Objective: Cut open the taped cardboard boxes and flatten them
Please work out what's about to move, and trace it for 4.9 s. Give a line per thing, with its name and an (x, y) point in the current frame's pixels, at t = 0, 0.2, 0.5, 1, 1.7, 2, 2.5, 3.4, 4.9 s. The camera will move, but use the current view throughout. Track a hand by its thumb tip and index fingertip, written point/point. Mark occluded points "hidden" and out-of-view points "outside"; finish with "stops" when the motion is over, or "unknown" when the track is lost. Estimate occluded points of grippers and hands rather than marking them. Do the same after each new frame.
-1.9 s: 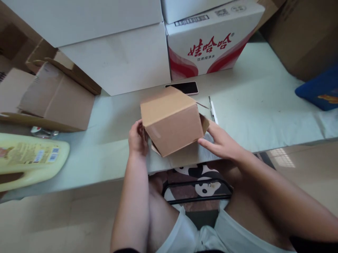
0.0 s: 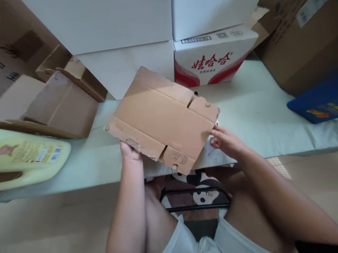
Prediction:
small brown cardboard box: (163, 119) (181, 125) (312, 102) hidden hidden hidden hidden hidden hidden
small brown cardboard box: (55, 108) (55, 108) (55, 108) (55, 108) (40, 121) (78, 117) (176, 133) (165, 112) (171, 129)
white utility knife: (214, 121) (214, 121) (214, 121) (214, 121) (214, 121) (214, 121) (214, 121) (214, 121) (221, 118)
right hand: (208, 130)/(206, 131) (224, 134)/(222, 137) (315, 137)/(313, 150) (236, 89)/(239, 85) (38, 128)/(43, 123) (86, 124)/(86, 116) (190, 127)/(199, 106) unknown

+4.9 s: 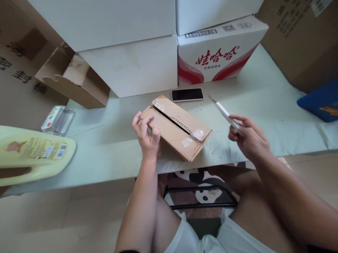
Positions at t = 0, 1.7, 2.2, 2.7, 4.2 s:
small brown cardboard box: (175, 128) (189, 124) (174, 127) (178, 129) (180, 137)
white utility knife: (227, 116) (255, 150) (219, 122) (222, 128) hidden
left hand: (157, 127)/(154, 119) (162, 126)/(159, 117) (147, 123)/(144, 118) (132, 127)/(144, 127) (138, 126)/(151, 127)
right hand: (236, 131)/(228, 121) (273, 155)/(256, 146) (220, 134)/(219, 127) (209, 151)/(202, 123) (227, 125)/(223, 121)

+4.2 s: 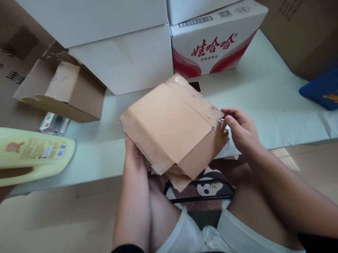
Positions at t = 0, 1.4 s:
small brown cardboard box: (173, 130) (170, 105)
right hand: (223, 117)/(219, 113) (195, 123)/(206, 105)

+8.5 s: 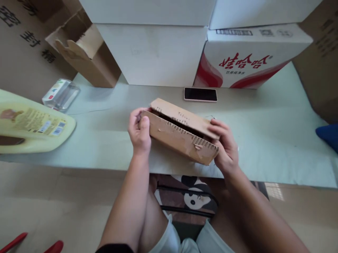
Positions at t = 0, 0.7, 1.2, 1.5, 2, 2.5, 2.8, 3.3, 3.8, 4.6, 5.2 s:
small brown cardboard box: (181, 132) (173, 108) (188, 123) (173, 136) (176, 127) (178, 122) (178, 123) (180, 125) (179, 126) (170, 123) (189, 117)
white utility knife: (226, 133) (226, 133) (226, 133) (226, 133) (225, 133) (226, 151) (223, 154) (222, 155) (222, 159) (214, 128) (214, 128)
left hand: (144, 116)/(147, 110) (131, 114)/(137, 111) (170, 132)/(169, 139) (145, 119)/(143, 106) (151, 114)/(147, 107) (152, 113)/(147, 106) (153, 113)/(147, 106) (153, 115)/(149, 107) (154, 115)/(150, 107) (147, 114)/(145, 112) (153, 117)/(155, 125)
right hand: (212, 141)/(212, 126) (203, 144)/(191, 126) (213, 136)/(208, 131) (203, 145)/(191, 136) (229, 142)/(229, 136) (238, 155)/(227, 149) (228, 162)/(221, 155) (236, 165)/(221, 156) (235, 168)/(220, 160) (212, 139)/(209, 131) (201, 148)/(205, 134)

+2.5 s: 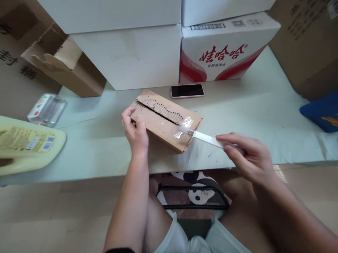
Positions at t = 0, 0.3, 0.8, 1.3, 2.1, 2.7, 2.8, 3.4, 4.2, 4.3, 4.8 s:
small brown cardboard box: (165, 120) (166, 121) (167, 123) (167, 124) (158, 122) (175, 113) (175, 114) (183, 123) (170, 120) (198, 129) (300, 25)
white utility knife: (212, 141) (209, 144) (208, 145) (207, 149) (206, 120) stops
left hand: (138, 115)/(133, 109) (139, 115)/(133, 109) (140, 117)/(135, 109) (140, 117)/(137, 109) (134, 117)/(132, 115) (141, 119)/(145, 126) (139, 119)/(142, 125) (146, 127)/(147, 121) (121, 116)/(133, 115) (122, 117)/(133, 116) (110, 122)/(123, 123)
right hand: (223, 143)/(213, 139) (215, 151)/(209, 145) (221, 153)/(208, 147) (219, 155)/(207, 150) (203, 132)/(199, 125) (192, 142)/(194, 128) (192, 141)/(196, 132) (223, 124)/(221, 132) (214, 129)/(211, 129) (245, 134)/(235, 133) (296, 77)/(277, 84)

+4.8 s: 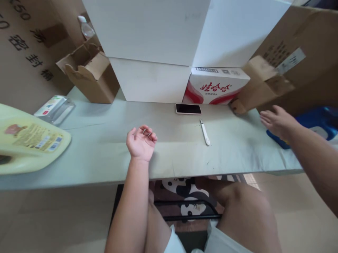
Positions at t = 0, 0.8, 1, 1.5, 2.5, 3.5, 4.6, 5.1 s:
small brown cardboard box: (91, 77) (91, 82) (90, 92) (153, 153) (172, 120) (174, 144) (176, 129) (176, 131)
white utility knife: (205, 134) (205, 134) (205, 134) (205, 134) (205, 134) (205, 134) (226, 144) (210, 149)
left hand: (135, 128)/(145, 129) (90, 139)/(97, 139) (85, 146)/(92, 145) (99, 134)/(118, 126) (137, 125)/(138, 121) (159, 130)/(157, 123) (156, 128)/(151, 122) (156, 129)/(152, 123)
right hand: (261, 111)/(252, 113) (88, 95)/(86, 90) (97, 100)/(93, 99) (197, 167)/(188, 171) (202, 143)/(189, 140) (203, 140)/(201, 134) (225, 145)/(218, 145) (206, 151)/(203, 151)

